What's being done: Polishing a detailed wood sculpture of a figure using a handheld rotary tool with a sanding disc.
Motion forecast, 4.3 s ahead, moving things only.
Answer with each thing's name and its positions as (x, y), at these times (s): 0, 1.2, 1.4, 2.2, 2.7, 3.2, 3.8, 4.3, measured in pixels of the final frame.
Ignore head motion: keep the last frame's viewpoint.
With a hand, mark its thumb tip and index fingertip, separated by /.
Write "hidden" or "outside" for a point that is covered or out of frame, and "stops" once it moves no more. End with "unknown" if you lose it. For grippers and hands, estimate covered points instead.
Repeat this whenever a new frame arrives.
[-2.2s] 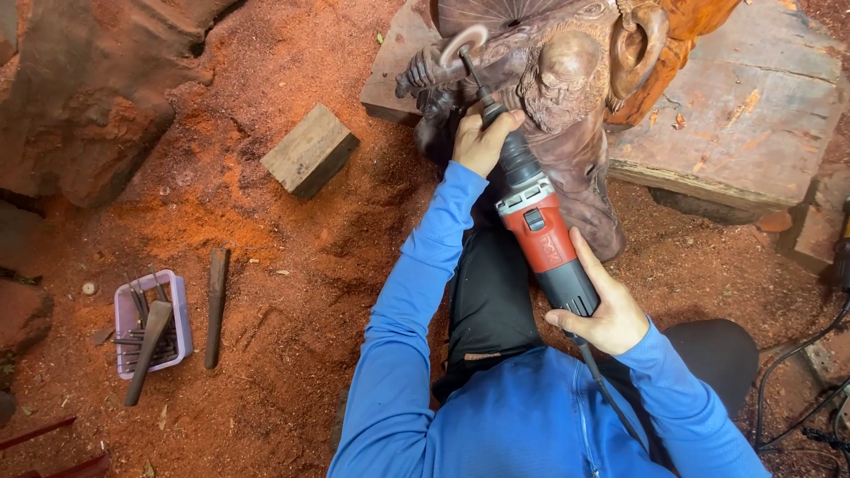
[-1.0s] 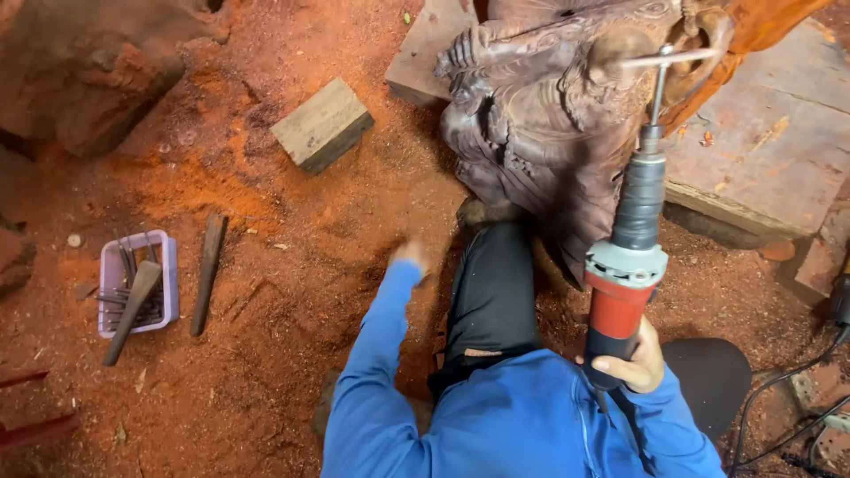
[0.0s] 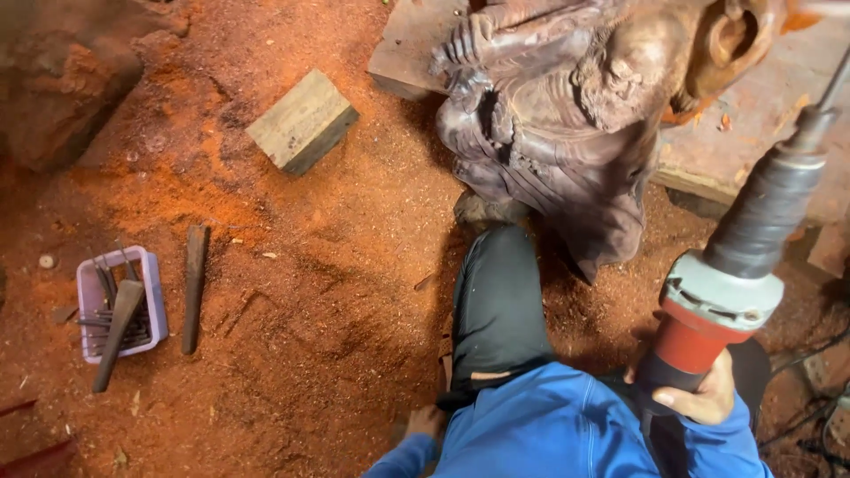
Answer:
red and black rotary tool with sanding disc: (719, 295) (608, 241) (596, 231) (552, 273) (523, 219) (533, 226) (562, 184) (576, 184)
dark low wooden block: (404, 428) (407, 450) stops
left hand: (448, 420)/(449, 405) (583, 167)/(585, 156) (565, 160)/(572, 151) (519, 214)/(525, 195) (496, 157)/(501, 142) (501, 169)/(498, 148) (499, 141)/(524, 135) (513, 149)/(539, 147)
right hand: (659, 397)/(661, 313) (622, 347)/(648, 262) (622, 341)/(640, 251) (578, 368)/(600, 286) (544, 320)/(552, 236) (568, 326)/(570, 236) (634, 278)/(606, 182) (668, 272)/(618, 180)

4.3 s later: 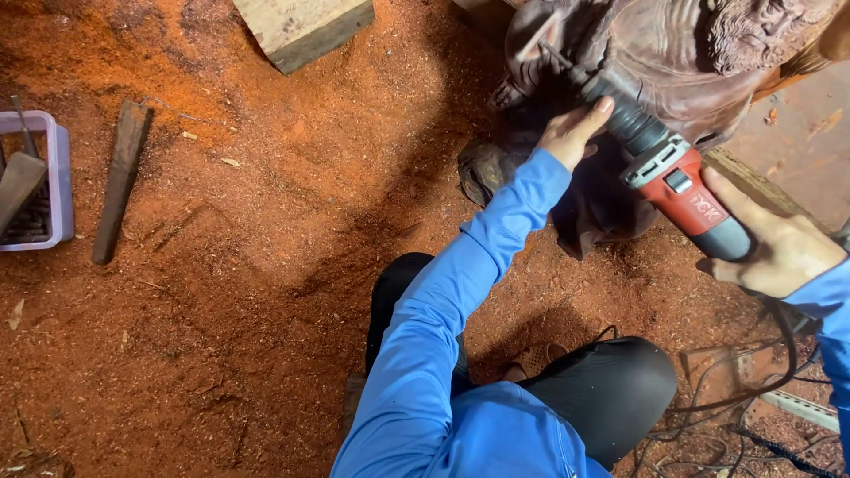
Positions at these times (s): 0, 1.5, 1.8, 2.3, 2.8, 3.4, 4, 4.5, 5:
red and black rotary tool with sanding disc: (657, 165) (595, 202) (574, 218) (620, 230) (630, 217) (652, 230) (635, 235) (629, 221) (624, 228)
left hand: (606, 106)/(615, 113) (553, 149)/(561, 154) (543, 162)/(551, 169) (590, 165)/(600, 174) (592, 155)/(605, 160) (615, 161)/(625, 168) (605, 158)/(622, 148) (602, 145)/(604, 160) (613, 152)/(609, 165)
right hand: (720, 274)/(713, 171) (645, 294)/(637, 212) (606, 315)/(611, 233) (643, 335)/(662, 254) (660, 331)/(675, 240) (680, 345)/(705, 255) (656, 357)/(685, 265) (645, 339)/(675, 250) (626, 339)/(664, 258)

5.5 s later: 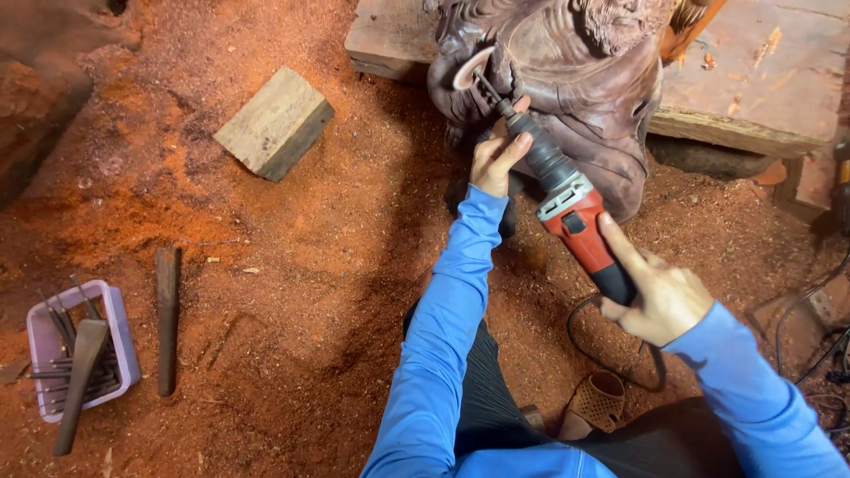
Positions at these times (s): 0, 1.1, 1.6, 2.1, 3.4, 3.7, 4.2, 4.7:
red and black rotary tool with sanding disc: (567, 199) (547, 204) (553, 192) (538, 243) (607, 85) (626, 86) (604, 71) (601, 94)
left hand: (525, 139)/(534, 118) (542, 128)/(535, 128) (546, 121)/(530, 120) (516, 176)/(509, 177) (521, 45)/(522, 14) (537, 40)/(538, 5) (517, 20)/(533, 17) (521, 35)/(521, 20)
right hand: (613, 306)/(608, 214) (535, 311)/(579, 225) (556, 301)/(590, 216) (549, 336)/(560, 255) (702, 172)/(668, 71) (727, 175)/(695, 77) (697, 174)/(668, 53) (697, 190)/(664, 79)

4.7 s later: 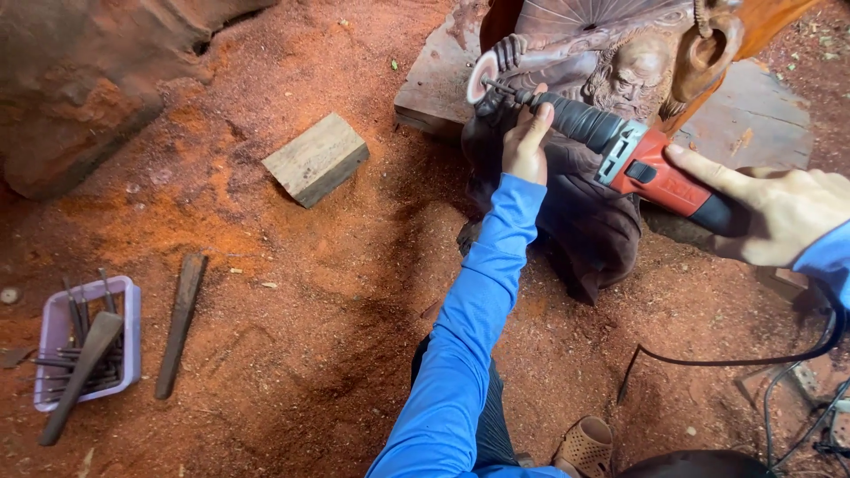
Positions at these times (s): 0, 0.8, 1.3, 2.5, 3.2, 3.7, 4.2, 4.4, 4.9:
red and black rotary tool with sanding disc: (623, 154) (604, 185) (607, 203) (596, 246) (596, 238) (601, 243) (619, 241) (608, 248) (595, 247)
left hand: (551, 101)/(553, 90) (595, 110)/(561, 112) (584, 130)/(549, 126) (602, 173)/(604, 161) (597, 162)/(603, 153) (607, 165)/(610, 155) (648, 166)/(639, 156) (644, 172)/(636, 162) (612, 173)/(608, 165)
right hand: (720, 249)/(682, 145) (607, 279)/(637, 192) (634, 295)/(645, 209) (575, 325)/(630, 256) (575, 318)/(634, 248) (573, 322)/(638, 252) (571, 314)/(657, 256) (569, 318)/(652, 260) (563, 323)/(627, 258)

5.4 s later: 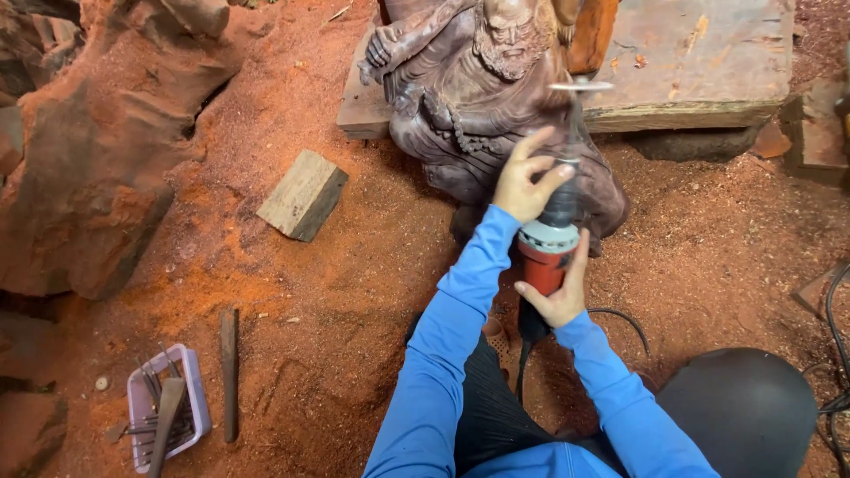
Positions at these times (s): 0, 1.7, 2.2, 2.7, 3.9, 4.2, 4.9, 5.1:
red and black rotary tool with sanding disc: (549, 239) (595, 278) (626, 272) (599, 288) (580, 241) (578, 243) (588, 268) (593, 272)
right hand: (515, 287)/(590, 231) (598, 311)/(594, 261) (628, 309)/(620, 245) (624, 331)/(618, 254) (558, 275)/(581, 194) (558, 278)/(580, 198) (569, 306)/(573, 233) (572, 307)/(578, 235)

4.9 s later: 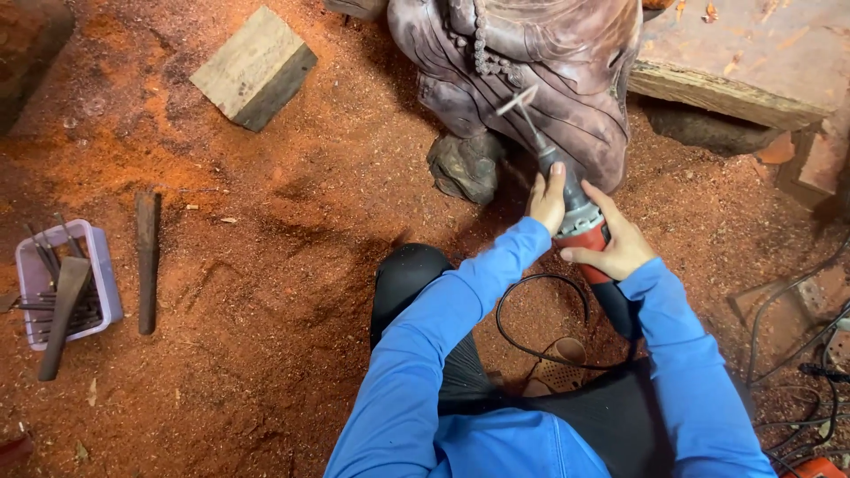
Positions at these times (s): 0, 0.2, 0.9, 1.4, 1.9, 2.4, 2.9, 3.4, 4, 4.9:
red and black rotary tool with sanding disc: (579, 222) (581, 227) (603, 183) (600, 184) (559, 167) (563, 151) (546, 143) (578, 257) (564, 206) (585, 241)
left hand: (566, 161)/(546, 172) (565, 167)/(547, 177) (556, 118)/(587, 133) (558, 116)/(591, 133) (520, 94)/(554, 118) (518, 90)/(552, 118) (497, 76)/(539, 93) (549, 206)/(571, 228) (550, 158)/(546, 180) (597, 184)/(586, 185)
right hand: (555, 258)/(579, 182) (556, 259)/(583, 185) (604, 213)/(587, 134) (601, 216)/(586, 133) (562, 198)/(546, 118) (570, 183)/(547, 105) (552, 173)/(535, 95) (590, 279)/(558, 216) (566, 240)/(556, 176) (569, 268)/(600, 203)

